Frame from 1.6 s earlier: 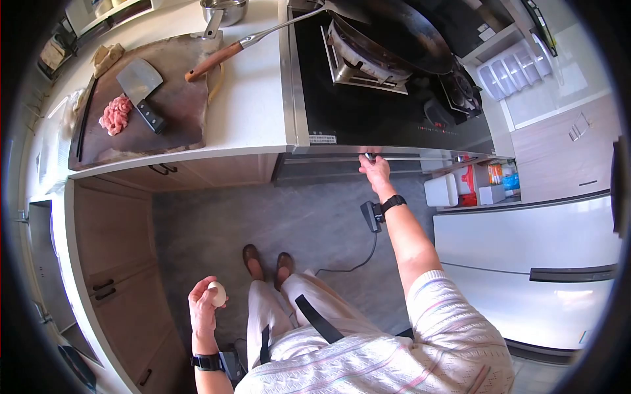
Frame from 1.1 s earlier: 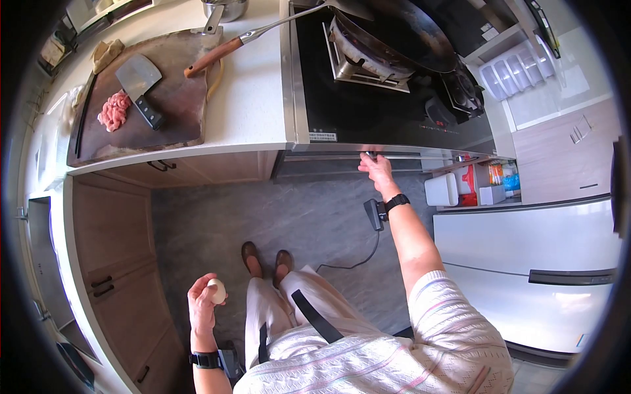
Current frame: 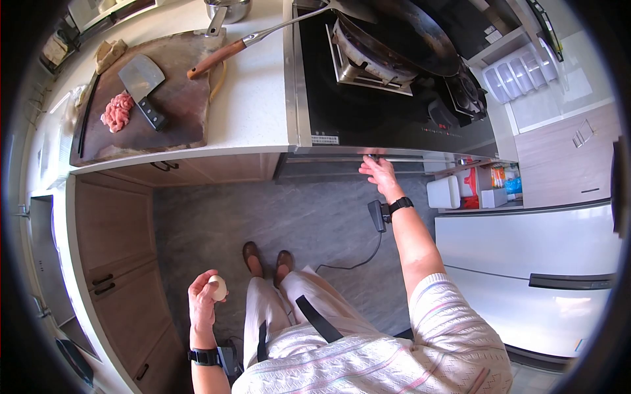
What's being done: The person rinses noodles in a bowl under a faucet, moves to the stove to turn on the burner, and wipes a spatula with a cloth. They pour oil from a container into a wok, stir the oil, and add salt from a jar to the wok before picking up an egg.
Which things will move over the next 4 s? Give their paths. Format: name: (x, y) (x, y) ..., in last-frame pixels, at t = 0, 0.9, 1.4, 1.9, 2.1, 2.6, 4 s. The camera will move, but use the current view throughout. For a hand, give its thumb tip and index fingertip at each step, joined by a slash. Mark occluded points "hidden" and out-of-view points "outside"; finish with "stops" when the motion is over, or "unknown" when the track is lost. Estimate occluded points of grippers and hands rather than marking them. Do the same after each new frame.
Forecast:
white egg: (218, 288) (184, 270) (43, 147) (62, 141) (63, 127) hidden hidden
glass salt jar with blue rim: hidden (103, 1) (103, 1) (103, 1) (103, 1) (103, 1) (183, 55)
yellow jar lid with attached spoon: hidden outside outside outside outside outside (206, 20)
left hand: (214, 283)/(216, 273) (180, 264)/(182, 252) (45, 141)/(46, 133) (63, 141)/(63, 139) (60, 130)/(58, 123) (102, 1)/(89, 5) (182, 62)/(200, 21)
right hand: (365, 155)/(366, 161) (364, 156)/(366, 161) (354, 189)/(359, 183) (313, 201)/(315, 199) (316, 193)/(318, 193) (311, 202)/(313, 201) (279, 7)/outside

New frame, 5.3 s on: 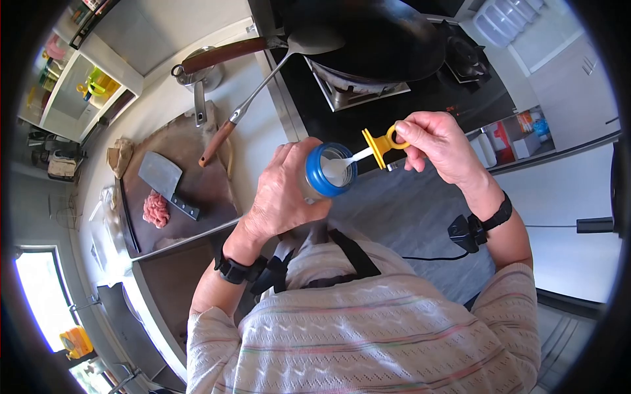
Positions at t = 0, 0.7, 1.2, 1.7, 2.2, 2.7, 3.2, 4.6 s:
glass salt jar with blue rim: (325, 173) (329, 145) (314, 152) (314, 153) (278, 161) (142, 163) (85, 132) (81, 108)
yellow jar lid with attached spoon: (376, 148) (416, 19) (414, 8) (414, 15) (262, 123) (92, 154) (71, 123) (69, 103)
metal spatula with wooden handle: (254, 94) (254, 94) (254, 94) (254, 94) (254, 94) (254, 97) (253, 99) (388, 27)
left hand: (323, 199)/(318, 145) (330, 169)/(319, 116) (319, 178)/(304, 126) (316, 178)/(302, 127) (281, 194)/(267, 135) (143, 185)/(144, 141) (88, 135)/(82, 126) (88, 118)/(85, 109)
right hand: (400, 124)/(397, 142) (439, 15)/(436, 25) (431, 3)/(431, 12) (427, 4)/(429, 16) (294, 93)/(303, 93) (120, 138)/(124, 130) (162, 136)/(158, 129) outside

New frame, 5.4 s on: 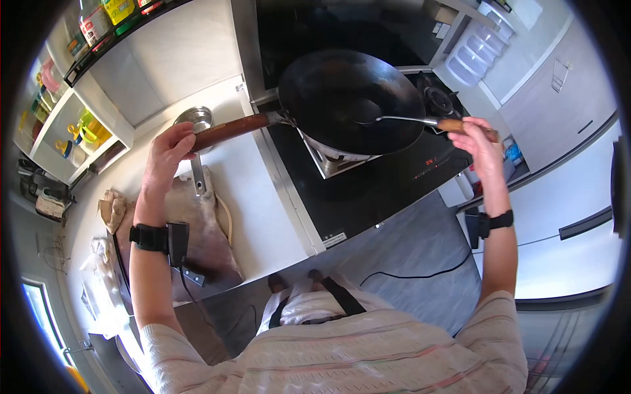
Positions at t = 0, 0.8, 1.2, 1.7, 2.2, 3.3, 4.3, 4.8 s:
metal spatula with wooden handle: (414, 119) (401, 121) (403, 121) (405, 120) (417, 129) (407, 115) (408, 110) (253, 186)
black wok with wooden handle: (351, 102) (352, 103) (352, 103) (350, 104) (351, 103) (351, 102) (350, 101) (366, 97)
left hand: (190, 134)/(192, 125) (191, 134)/(193, 126) (191, 130)/(193, 123) (190, 131)/(192, 124) (189, 131)/(191, 124) (190, 131)/(190, 123) (189, 136)/(183, 122) (140, 249)/(135, 227)
right hand: (470, 123)/(466, 118) (457, 130)/(453, 124) (460, 127)/(456, 121) (462, 128)/(457, 122) (476, 128)/(470, 123) (460, 126)/(457, 120) (443, 140)/(442, 125) (214, 227)/(211, 226)

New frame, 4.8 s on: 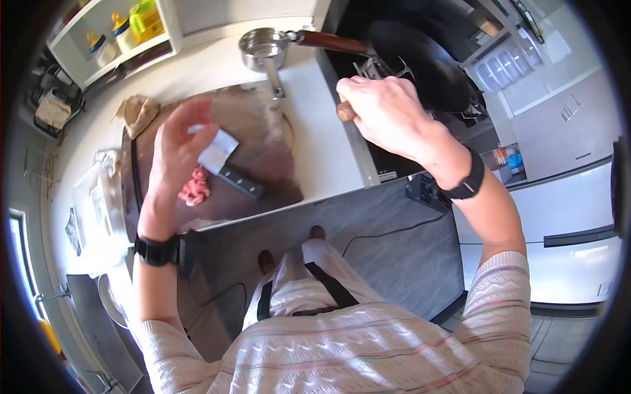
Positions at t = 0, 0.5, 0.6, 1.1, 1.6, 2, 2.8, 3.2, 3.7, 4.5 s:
white egg: hidden hidden hidden hidden hidden hidden (208, 250) (322, 246) (323, 243) (358, 214)
metal spatula with wooden handle: (370, 94) (326, 91) stops
left hand: (213, 128)/(210, 104) (176, 235)/(174, 219) (166, 239)/(164, 224) (157, 244)/(155, 230) (158, 239)/(156, 231) (101, 229)/(95, 221) (208, 250)/(193, 235) (330, 248)/(314, 235) (332, 245)/(316, 233) (368, 221)/(354, 196)
right hand: (358, 106)/(354, 104) (267, 129)/(269, 129) (268, 125)/(269, 125) (311, 162)/(311, 158) (392, 204)/(392, 201) (371, 212)/(371, 210) (403, 181)/(411, 178) (405, 176)/(407, 179) (405, 176)/(406, 179) (377, 214)/(367, 208)

